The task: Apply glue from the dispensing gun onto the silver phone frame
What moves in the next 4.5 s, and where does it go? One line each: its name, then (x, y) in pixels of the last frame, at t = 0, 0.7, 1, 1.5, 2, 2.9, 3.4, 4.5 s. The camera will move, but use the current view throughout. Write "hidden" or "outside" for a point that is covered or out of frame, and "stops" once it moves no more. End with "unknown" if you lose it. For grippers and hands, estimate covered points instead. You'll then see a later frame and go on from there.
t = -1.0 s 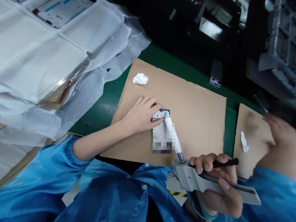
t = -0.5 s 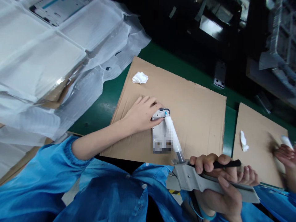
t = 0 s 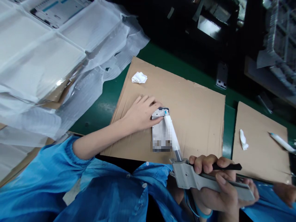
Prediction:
grey glue dispensing gun with white tube: (193, 177) (191, 176) (191, 176) (191, 177) (192, 178) (197, 175) (197, 173) (198, 171)

